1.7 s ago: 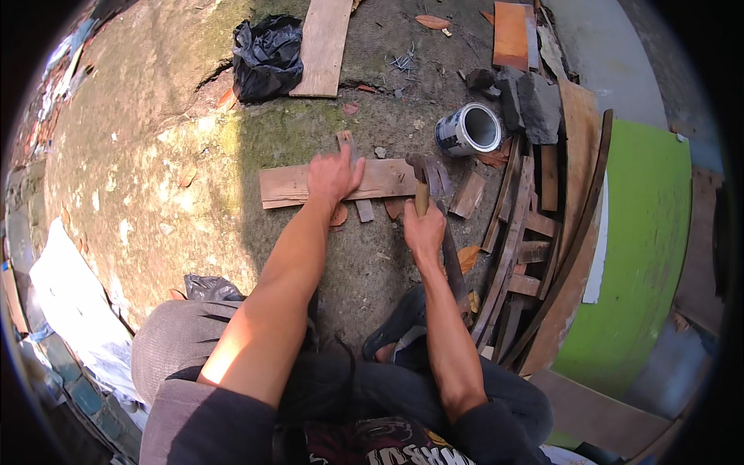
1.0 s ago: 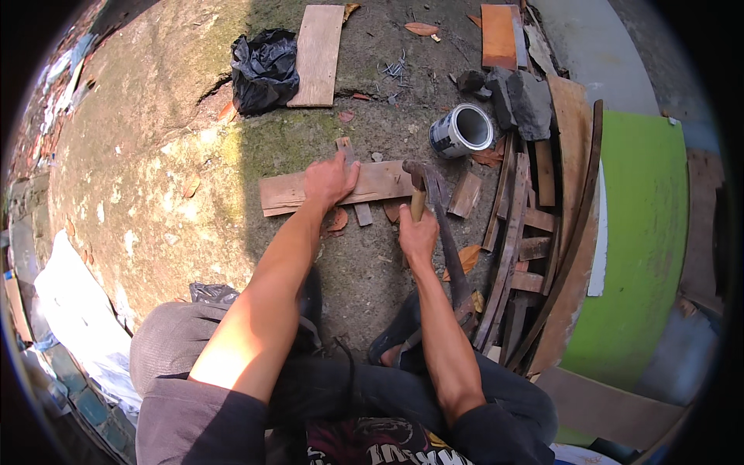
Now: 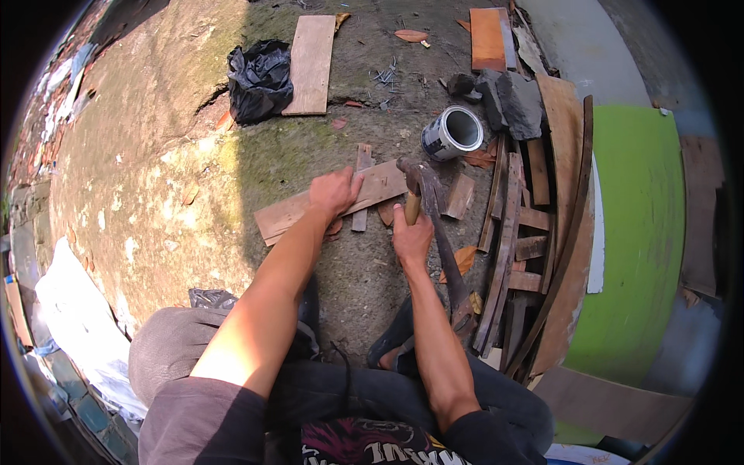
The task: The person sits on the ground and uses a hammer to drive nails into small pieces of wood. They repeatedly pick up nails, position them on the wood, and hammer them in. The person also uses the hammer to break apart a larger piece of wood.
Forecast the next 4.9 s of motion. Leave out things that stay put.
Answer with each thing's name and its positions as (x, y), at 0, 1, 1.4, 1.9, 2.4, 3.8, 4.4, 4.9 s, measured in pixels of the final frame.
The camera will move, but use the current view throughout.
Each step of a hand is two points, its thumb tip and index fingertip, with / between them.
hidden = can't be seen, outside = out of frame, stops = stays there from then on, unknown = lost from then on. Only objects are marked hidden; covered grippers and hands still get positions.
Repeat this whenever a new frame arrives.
claw hammer with wooden handle: (413, 202) (397, 194) (406, 124) (415, 126) (415, 219) (423, 211) (403, 170) (401, 198)
right hand: (397, 209)/(401, 215) (396, 207)/(402, 215) (417, 150)/(426, 156) (421, 163)/(429, 167) (420, 231)/(428, 229) (414, 220)/(418, 225) (415, 192)/(424, 199) (407, 211)/(413, 208)

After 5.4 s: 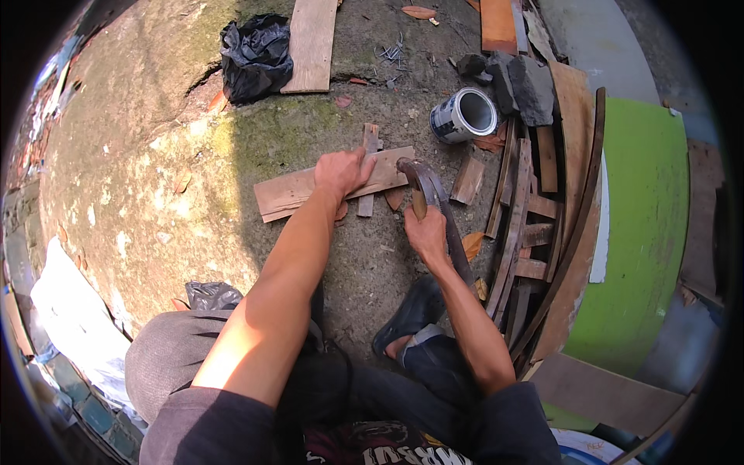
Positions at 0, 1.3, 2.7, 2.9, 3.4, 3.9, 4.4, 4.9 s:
claw hammer with wooden handle: (420, 201) (412, 189) (448, 230) (389, 262) stops
wooden plank with nails: (335, 183) (333, 179) (380, 192) (390, 195) (391, 196) (351, 180) (317, 172) (308, 157)
dry reddish-brown leaf: (394, 198) (394, 198) (405, 109) (424, 115) (452, 120) (426, 193) (388, 83) (388, 83)
left hand: (373, 161)/(358, 160) (374, 158)/(358, 158) (375, 119)/(427, 166) (395, 127)/(437, 169) (411, 128)/(442, 162) (341, 116)/(381, 138) (284, 121)/(325, 129) (266, 122)/(288, 125)
right hand: (410, 204)/(414, 202) (399, 197)/(403, 201) (447, 192)/(455, 192) (457, 143)/(448, 143) (462, 138)/(459, 136) (445, 187)/(444, 192) (383, 215)/(387, 228) (375, 214)/(385, 219)

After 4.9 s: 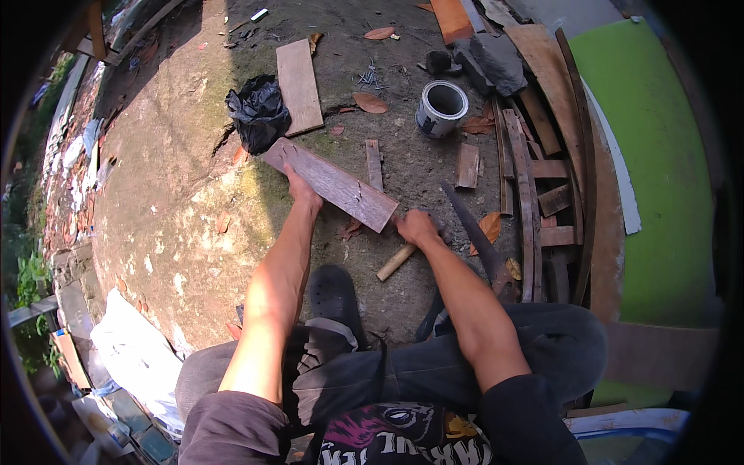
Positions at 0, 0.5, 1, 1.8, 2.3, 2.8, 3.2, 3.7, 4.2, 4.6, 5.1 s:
claw hammer with wooden handle: (401, 256) (401, 256) (401, 256) (408, 250) (423, 249) (449, 249) (461, 213) (407, 160) (380, 148) (377, 147) (365, 143)
wooden plank with nails: (330, 185) (316, 199) (367, 210) (368, 213) (383, 206) stops
left hand: (287, 162)/(308, 162) (280, 168)/(295, 179) (359, 175)/(348, 179) (361, 188)/(348, 168) (373, 178)/(354, 172) (376, 183)/(360, 172) (374, 193)/(364, 174) (365, 192)/(359, 168) (379, 188)/(363, 176) (379, 185)/(362, 176) (380, 185)/(364, 167)
right hand: (396, 220)/(408, 224) (379, 211)/(396, 199) (412, 198)/(416, 180) (404, 274)/(403, 259) (424, 260)/(415, 244) (464, 267)/(449, 257) (456, 208)/(460, 202) (403, 113)/(412, 125) (377, 111)/(386, 120) (378, 111)/(388, 120) (371, 79)/(382, 99)

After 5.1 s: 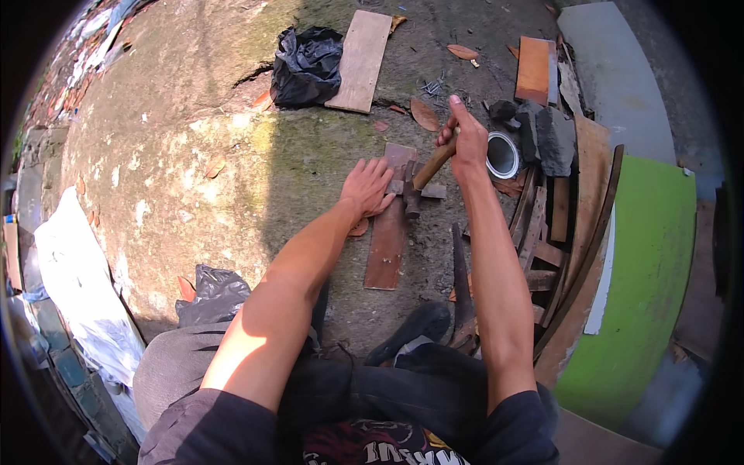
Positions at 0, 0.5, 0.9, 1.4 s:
claw hammer with wooden handle: (430, 169) (429, 175) (425, 201) (479, 224)
left hand: (394, 196)/(385, 170) (393, 203)/(403, 146) (391, 206)/(404, 147) (428, 204)/(427, 195)
right hand: (455, 100)/(452, 124) (450, 122)/(446, 139) (461, 181)/(448, 203) (554, 203)/(533, 228)

